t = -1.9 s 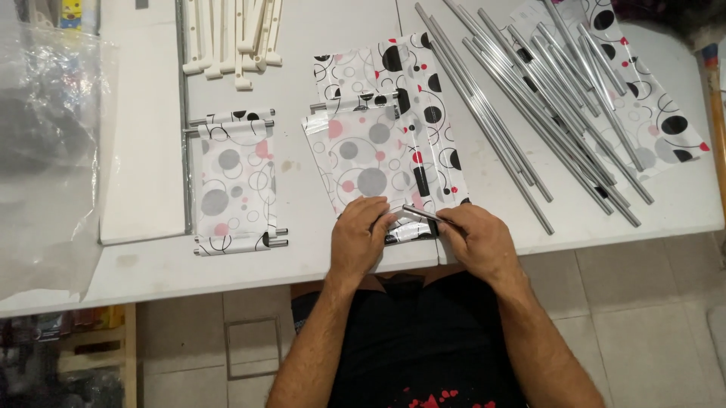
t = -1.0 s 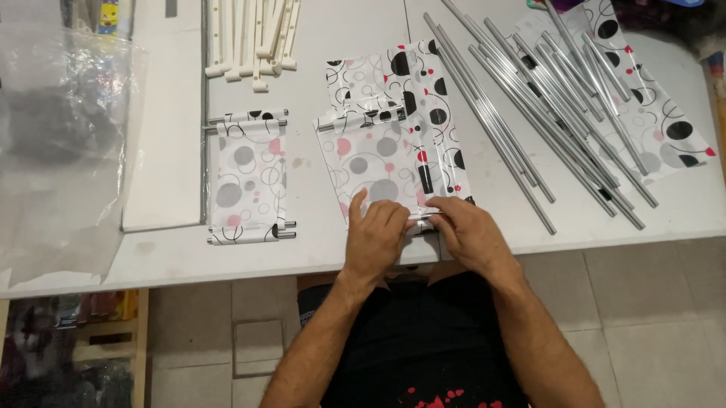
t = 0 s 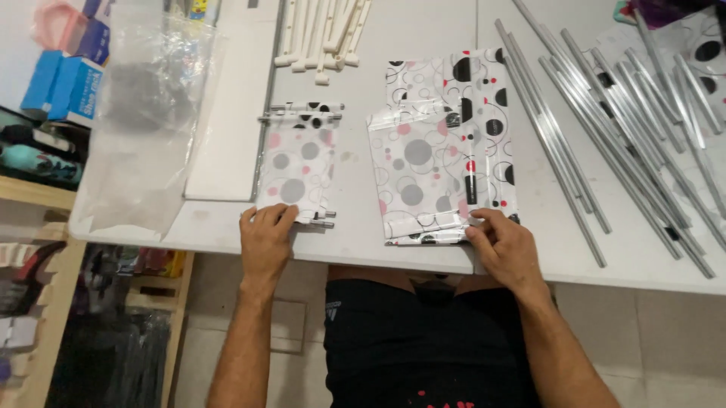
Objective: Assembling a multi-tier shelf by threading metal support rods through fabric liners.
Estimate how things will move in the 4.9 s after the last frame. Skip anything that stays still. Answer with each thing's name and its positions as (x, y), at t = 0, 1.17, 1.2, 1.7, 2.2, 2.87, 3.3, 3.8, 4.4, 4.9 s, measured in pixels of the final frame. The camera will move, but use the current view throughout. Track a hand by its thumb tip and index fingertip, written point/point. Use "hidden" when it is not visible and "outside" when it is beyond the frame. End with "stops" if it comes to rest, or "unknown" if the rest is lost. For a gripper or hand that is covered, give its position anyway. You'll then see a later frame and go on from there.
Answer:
short metal rod: hidden hidden hidden hidden (475, 202) (473, 207) (474, 216) (464, 217) (466, 223) (464, 223)
short metal rod: hidden hidden hidden hidden (473, 198) (469, 198) (470, 203) (462, 202) (467, 215) (461, 218)
left hand: (284, 220)/(297, 211) (449, 225)/(444, 203) (449, 225)/(444, 203) (449, 225)/(444, 206) (430, 211)/(425, 197) (444, 228)/(437, 209) (436, 214)/(432, 207) (426, 209)/(426, 203) (440, 221)/(437, 214) (443, 223)/(436, 218)
right hand: (466, 228)/(471, 215) (662, 106)/(656, 92) (657, 103)/(651, 89) (667, 95)/(678, 99) (493, 217)/(492, 203) (483, 216)/(481, 209) (486, 223)/(485, 218) (473, 223)/(475, 219) (486, 230)/(485, 227) (480, 229)/(477, 225)

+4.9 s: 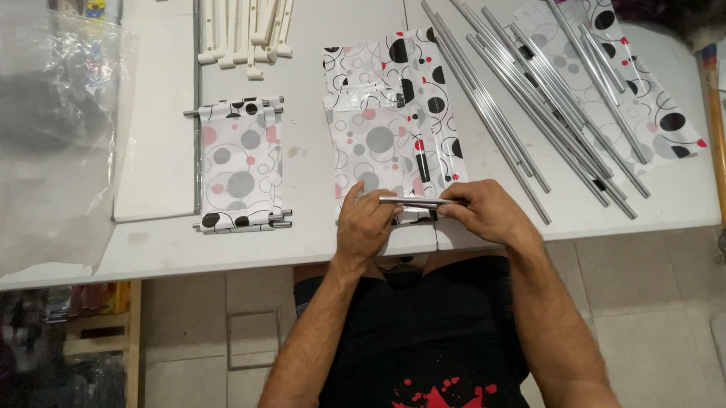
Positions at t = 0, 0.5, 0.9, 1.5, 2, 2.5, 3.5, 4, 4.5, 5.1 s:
small circle-patterned fabric liner: (373, 154) (377, 154) (378, 153) (373, 157) (374, 160) (380, 168) stops
short metal rod: (424, 205) (430, 208) (426, 210) (434, 198) (363, 226) (377, 230) stops
short metal rod: (421, 201) (428, 209) (424, 209) (456, 166) (418, 171) (452, 136) (426, 104) stops
left hand: (404, 208)/(397, 204) (412, 215)/(407, 208) (409, 216)/(403, 207) (405, 207)/(398, 200) (425, 220)/(411, 207) (387, 110)/(388, 100) (392, 115)/(391, 108) (395, 108)/(397, 104) (378, 104)/(397, 102) (385, 108)/(398, 108)
right hand: (440, 209)/(437, 205) (449, 210)/(444, 206) (445, 211)/(443, 206) (471, 189)/(480, 191) (423, 194)/(420, 193) (462, 150)/(457, 141) (430, 101)/(435, 100) stops

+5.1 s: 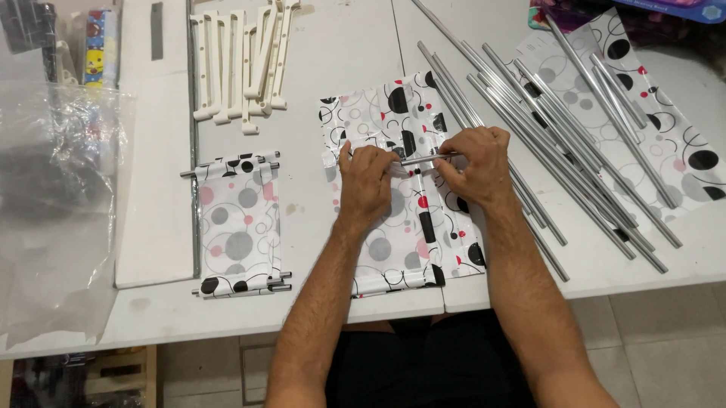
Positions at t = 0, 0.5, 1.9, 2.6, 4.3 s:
small circle-patterned fabric liner: (386, 223) (386, 222) (389, 226) (375, 207) (375, 207)
short metal rod: (433, 158) (430, 153) (409, 165) (357, 167) (357, 167)
left hand: (385, 164)/(399, 162) (384, 166)/(400, 158) (401, 164)/(407, 159) (435, 308)/(445, 309) unknown
right hand: (435, 157)/(441, 152) (441, 147)/(435, 147) (410, 163)/(419, 144) (432, 156)/(435, 123) (417, 154)/(426, 132)

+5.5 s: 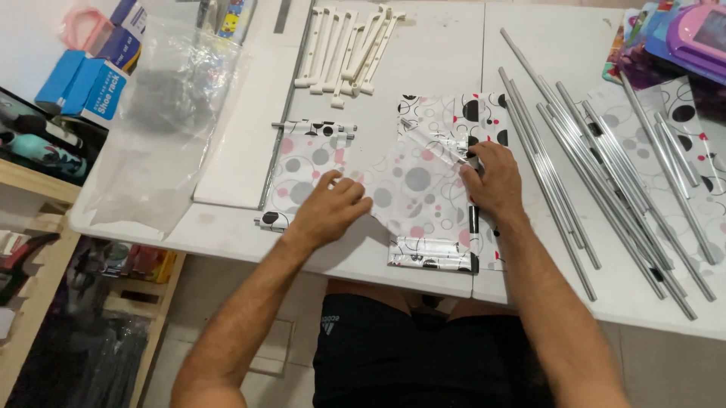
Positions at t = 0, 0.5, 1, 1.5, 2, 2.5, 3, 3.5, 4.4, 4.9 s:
small circle-patterned fabric liner: (403, 184) (308, 175) (307, 168) stops
short metal rod: hidden hidden hidden hidden hidden (557, 201) (492, 246) (474, 245) (478, 250) (485, 253)
short metal rod: hidden hidden hidden hidden hidden (558, 196) (495, 243) (478, 242) (480, 247) (488, 248)
left hand: (361, 201)/(362, 203) (267, 217)/(277, 216) (456, 258)/(455, 229) (459, 262)/(458, 235) (460, 272)/(461, 243) (458, 268)/(456, 245) (450, 246)/(447, 228) (442, 236)/(439, 222) (447, 240)/(444, 224) (454, 246)/(450, 229)
right hand: (465, 165)/(471, 149) (463, 165)/(472, 149) (481, 159)/(493, 139) (691, 174)/(702, 164) (688, 180)/(696, 177) (577, 215)/(574, 207) (514, 259)/(510, 252) (496, 259)/(492, 252) (498, 264)/(496, 260) (513, 266)/(511, 263)

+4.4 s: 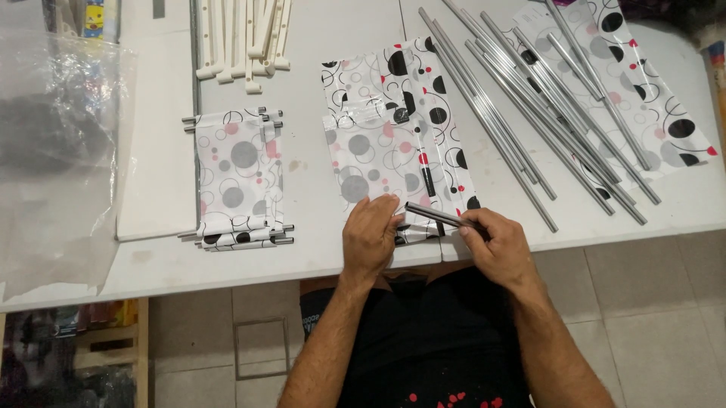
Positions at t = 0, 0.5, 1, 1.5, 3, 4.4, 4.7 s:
small circle-patterned fabric liner: (371, 165) (379, 166) (377, 166) (372, 169) (381, 168) (387, 177) (383, 168)
short metal rod: (440, 218) (447, 219) (443, 216) (435, 224) (436, 222) (390, 243) (398, 241)
short metal rod: (441, 214) (450, 213) (446, 211) (442, 210) (438, 212) (432, 175) (466, 128)
left hand: (407, 217)/(400, 200) (415, 220)/(408, 203) (411, 219)/(404, 201) (408, 215)/(399, 199) (410, 223)/(398, 221) (430, 232)/(430, 231) (427, 207)/(413, 190)
right hand: (463, 227)/(460, 222) (478, 226)/(475, 222) (469, 225)/(465, 221) (460, 234)/(457, 237) (465, 222)/(463, 224) (429, 195)/(420, 198) (472, 154)/(459, 172)

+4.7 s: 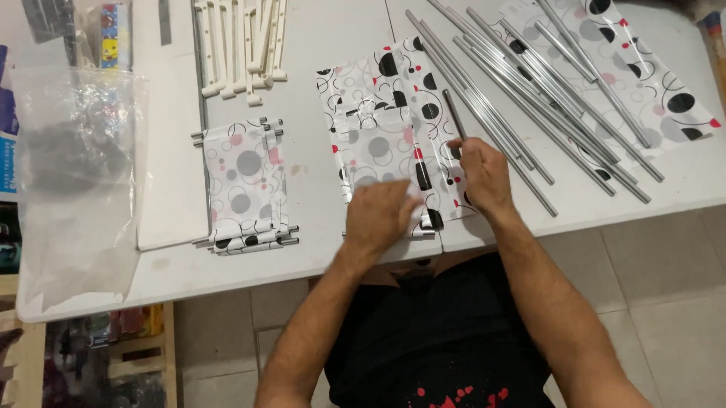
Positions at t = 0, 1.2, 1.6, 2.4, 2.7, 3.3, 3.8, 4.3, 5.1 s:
small circle-patterned fabric liner: (379, 164) (392, 175) (392, 177) (392, 176) (395, 178) (388, 178) (376, 180) (269, 200) (185, 217)
short metal rod: (397, 235) (397, 235) (397, 235) (397, 235) (397, 235) (391, 242) (379, 224) (329, 241) (224, 275)
short metal rod: (456, 119) (439, 114) (434, 115) (411, 116) (382, 118) (384, 117) (369, 137) (276, 193) (136, 159)
left hand: (424, 198)/(410, 183) (385, 120)/(400, 110) (386, 122)/(401, 112) (406, 119)/(409, 117) (411, 122)/(412, 118) (354, 151)/(342, 131) (374, 154)/(355, 140) (254, 211)/(254, 207) (98, 167)/(111, 171)
right hand: (465, 143)/(453, 163) (467, 112)/(452, 109) (466, 111)/(451, 110) (442, 120)/(427, 101) (428, 134)/(421, 93) (428, 120)/(421, 114) (415, 136)/(410, 128) (412, 141)/(411, 120) (410, 141)/(411, 118)

